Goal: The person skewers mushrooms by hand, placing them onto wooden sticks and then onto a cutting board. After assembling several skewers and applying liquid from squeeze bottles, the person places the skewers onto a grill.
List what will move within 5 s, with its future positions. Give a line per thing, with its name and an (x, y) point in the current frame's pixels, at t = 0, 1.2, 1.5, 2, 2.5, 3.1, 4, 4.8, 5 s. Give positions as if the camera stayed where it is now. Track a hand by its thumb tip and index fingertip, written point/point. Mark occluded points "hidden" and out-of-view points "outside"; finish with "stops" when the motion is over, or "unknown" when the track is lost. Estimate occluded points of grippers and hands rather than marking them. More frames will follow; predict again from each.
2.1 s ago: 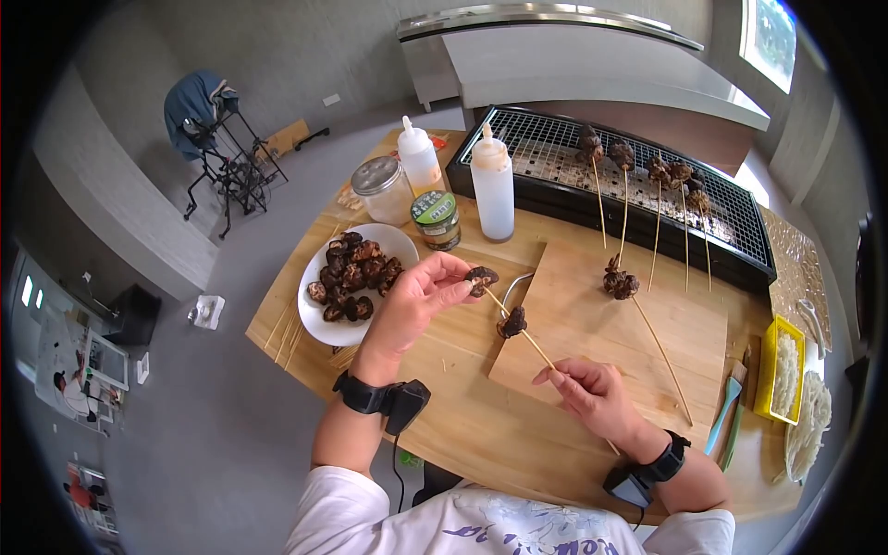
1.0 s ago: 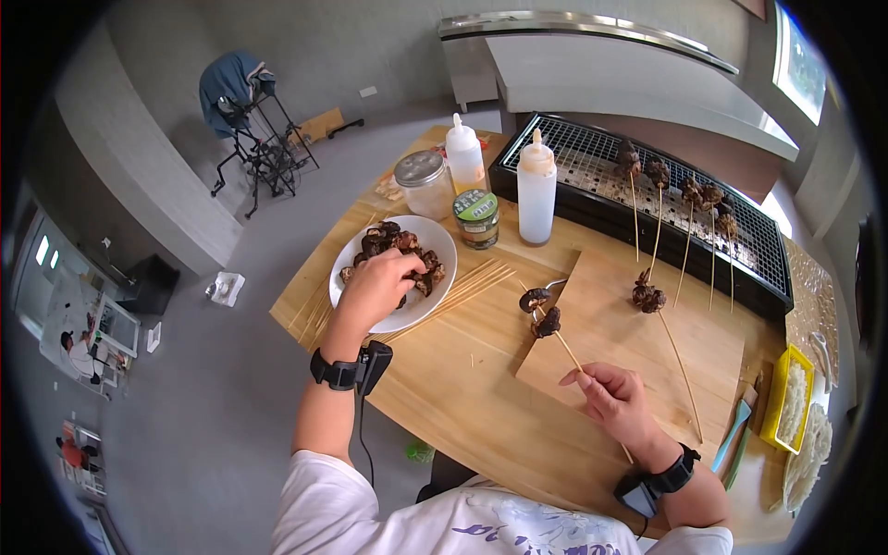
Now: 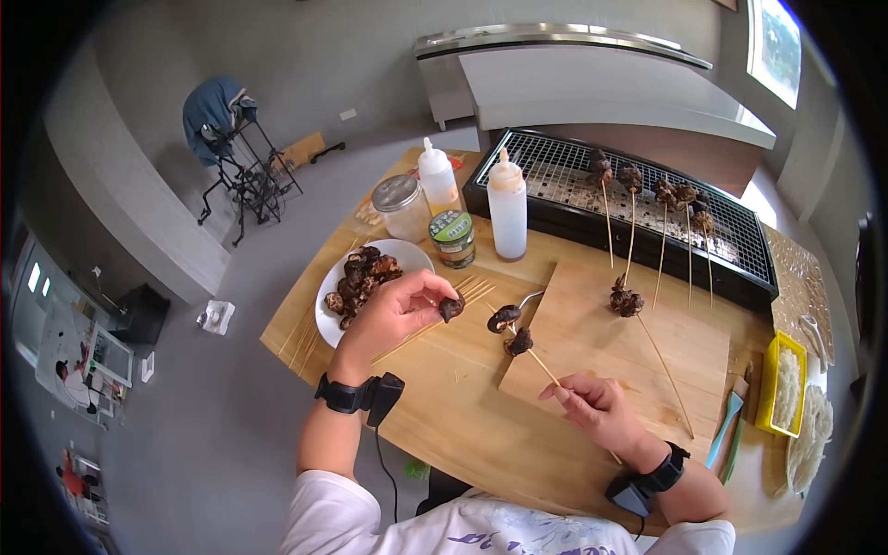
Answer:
dark mushroom: (504, 318) (501, 323) (503, 322) (524, 310) (526, 320) stops
dark mushroom: (451, 307) (486, 312) (488, 311) (504, 291) (509, 289) (510, 294) (505, 296) (503, 304) (505, 305)
left hand: (444, 314)/(449, 294) (472, 315)/(486, 300) (475, 315)/(487, 299) (506, 299)/(511, 280) (497, 286)/(514, 281) (500, 292)/(522, 284) (494, 294)/(508, 282) (491, 300)/(504, 288) (494, 303)/(505, 291)

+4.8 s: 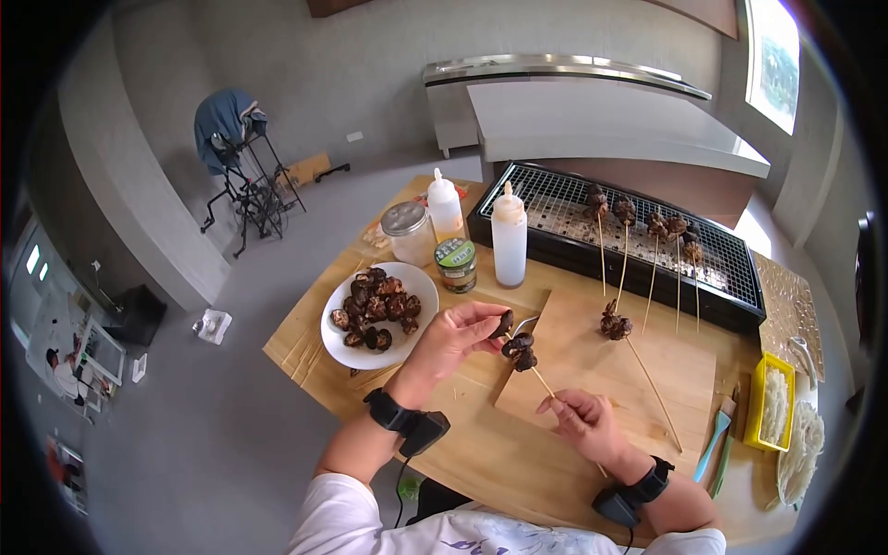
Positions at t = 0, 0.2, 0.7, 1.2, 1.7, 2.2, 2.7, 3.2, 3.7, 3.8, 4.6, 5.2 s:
wooden skewer: (549, 393) (550, 396) (550, 395) (546, 393) (548, 397) (551, 399) (557, 390) (603, 381) (618, 373) (619, 374) (630, 381) (630, 381)
dark mushroom: (524, 361) (527, 362) (528, 362) (527, 368) (528, 370) (529, 371) (531, 360) (576, 346) (598, 341) stops
dark mushroom: (518, 344) (520, 346) (516, 349) (514, 354) (516, 356) (520, 354) (521, 343) (559, 333) (588, 330) stops
dark mushroom: (502, 325) (505, 327) (504, 326) (502, 328) (504, 333) (510, 331) (508, 325) (548, 314) (584, 314) stops
left hand: (492, 321)/(503, 310) (495, 324)/(505, 313) (494, 320)/(500, 317) (491, 324)/(497, 313) (497, 327)/(500, 323) (498, 328)/(505, 317) (498, 316)/(507, 313) (501, 323)/(506, 321) (503, 332)/(509, 331) (503, 333)/(508, 332) (405, 332)/(399, 330) (375, 392)/(369, 383)
right hand: (555, 404)/(541, 411) (553, 407)/(541, 412) (550, 410)/(538, 407) (552, 407)/(535, 407) (552, 410)/(541, 411) (552, 406)/(540, 419) (561, 396)/(544, 409) (601, 387)/(598, 388) (619, 377)/(623, 384) (619, 379)/(624, 385) (620, 433)/(623, 413) (520, 459)/(522, 447)

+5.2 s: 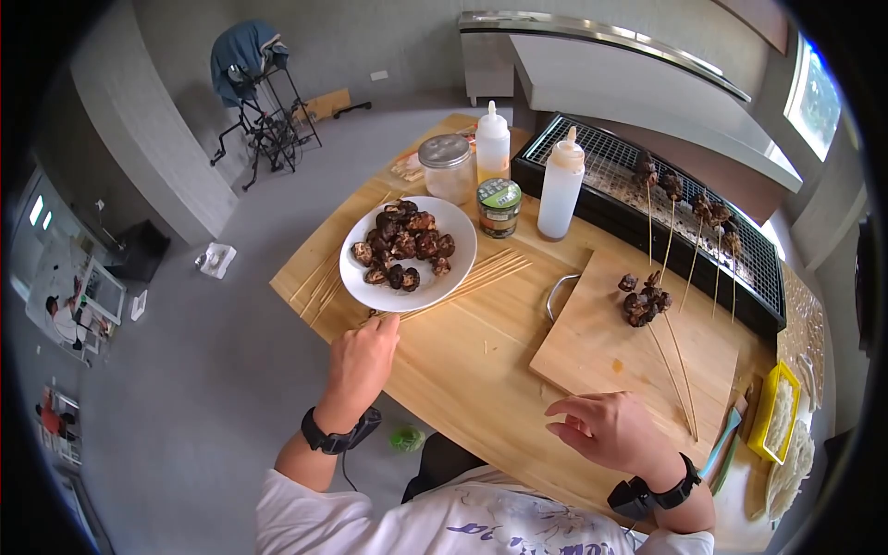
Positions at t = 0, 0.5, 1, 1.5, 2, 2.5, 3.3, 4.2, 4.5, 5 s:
wooden skewer: (451, 290) (461, 319) (639, 350) (598, 335) (576, 344) (607, 334) (593, 335) (592, 333) (592, 340) (586, 342)
dark mushroom: hidden hidden hidden hidden (395, 208) (520, 218) (527, 220) (528, 233) (551, 280) (554, 294)
left hand: (398, 339)/(392, 328) (391, 354)/(386, 355) (526, 398)/(529, 388) (396, 221)/(402, 189) (388, 221)/(391, 208) (507, 214)/(515, 187) (510, 217)/(529, 199) (525, 246)/(530, 218) (542, 285)/(555, 258) (478, 235)/(482, 213)
right hand: (558, 430)/(561, 417) (563, 417)/(560, 410) (586, 378)/(560, 375) (610, 354)/(584, 355) (591, 366)/(570, 368) (618, 358)/(593, 368) (608, 359)/(589, 367) (605, 359)/(588, 362) (605, 362)/(592, 359) (595, 361)/(577, 368)

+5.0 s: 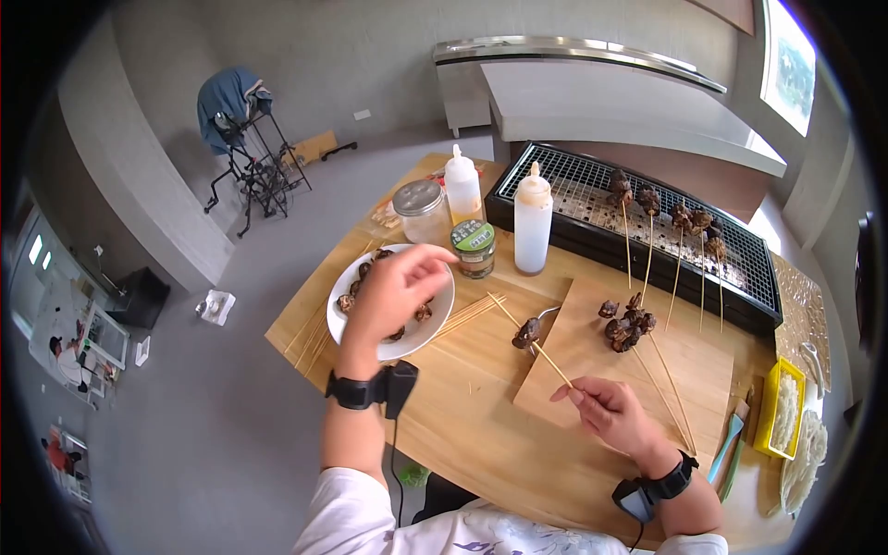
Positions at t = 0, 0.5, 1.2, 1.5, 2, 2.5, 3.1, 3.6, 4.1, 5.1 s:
dark mushroom: hidden (388, 293) (438, 270) (489, 256) (473, 274) (473, 277) (481, 279) (489, 276) (491, 273) (510, 281)
left hand: (447, 283)/(450, 262) (387, 307)/(388, 286) (428, 271)/(441, 255) (472, 261)/(504, 243) (477, 277)/(493, 260) (478, 279)/(490, 267) (487, 285)/(499, 275) (494, 292)/(511, 265) (475, 259)/(513, 259) (511, 283)/(529, 267)

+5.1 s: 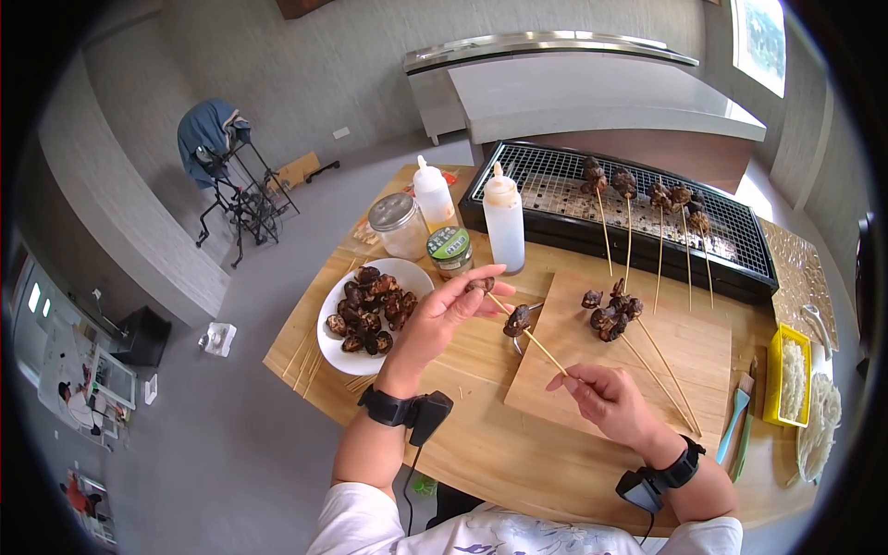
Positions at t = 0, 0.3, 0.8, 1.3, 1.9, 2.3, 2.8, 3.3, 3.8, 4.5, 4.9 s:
wooden skewer: (558, 366) (559, 368) (562, 368) (560, 365) (558, 369) (551, 373) (549, 378) (547, 383) (547, 374) stops
dark mushroom: (518, 321) (519, 319) (521, 320) (523, 321) (519, 324) (513, 332) (511, 336) (504, 344) (509, 334) stops
dark mushroom: (480, 284) (490, 292) (498, 297) (510, 305) (509, 307) (497, 318) (492, 324) (485, 330) (491, 320) stops
dark mushroom: hidden hidden hidden hidden (379, 343) (379, 343) (378, 340) (414, 275) (444, 280) (446, 285) (457, 290)
left hand: (479, 287)/(499, 268) (493, 300)/(513, 276) (501, 307)/(519, 278) (512, 313)/(522, 290) (492, 313)/(499, 280) (380, 341)/(386, 323) (378, 340)/(380, 330) (408, 275)/(427, 260) (443, 275)/(454, 269) (446, 281)/(457, 273) (451, 285)/(456, 276)
right hand: (571, 384)/(556, 390) (570, 384)/(554, 390) (568, 382)/(551, 392) (567, 380)/(554, 390) (562, 378)/(549, 391) (557, 384)/(544, 398) (555, 391)/(543, 403) (560, 401)/(544, 412) (562, 394)/(545, 406) unknown

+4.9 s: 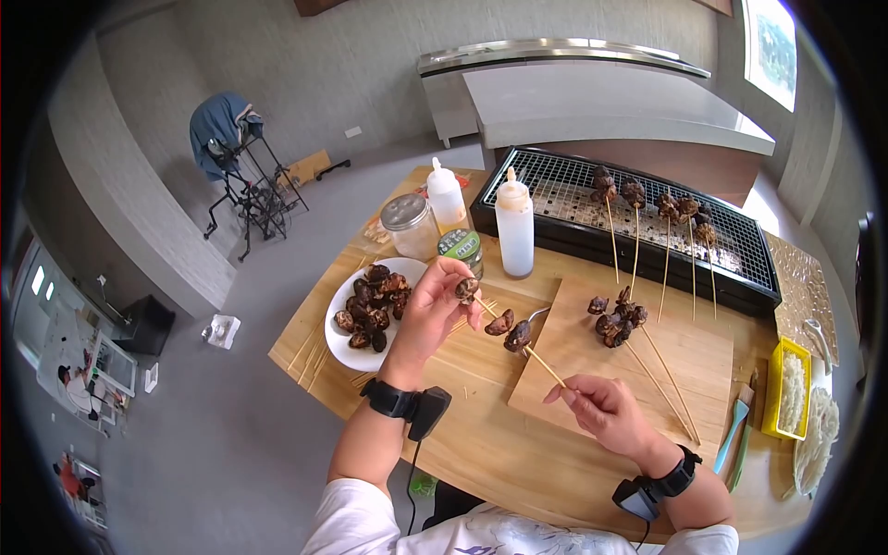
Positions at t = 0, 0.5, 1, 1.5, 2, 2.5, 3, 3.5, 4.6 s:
dark mushroom: (468, 290) (470, 293) (468, 292) (466, 291) (468, 294) (471, 294) (469, 296) (474, 297) (489, 308)
left hand: (462, 284)/(468, 276) (461, 282)/(473, 279) (463, 289)/(483, 275) (457, 292)/(481, 273) (466, 295)/(483, 277) (468, 300)/(488, 275) (468, 301)/(481, 278) (471, 309)/(478, 287) (484, 315)/(492, 295)

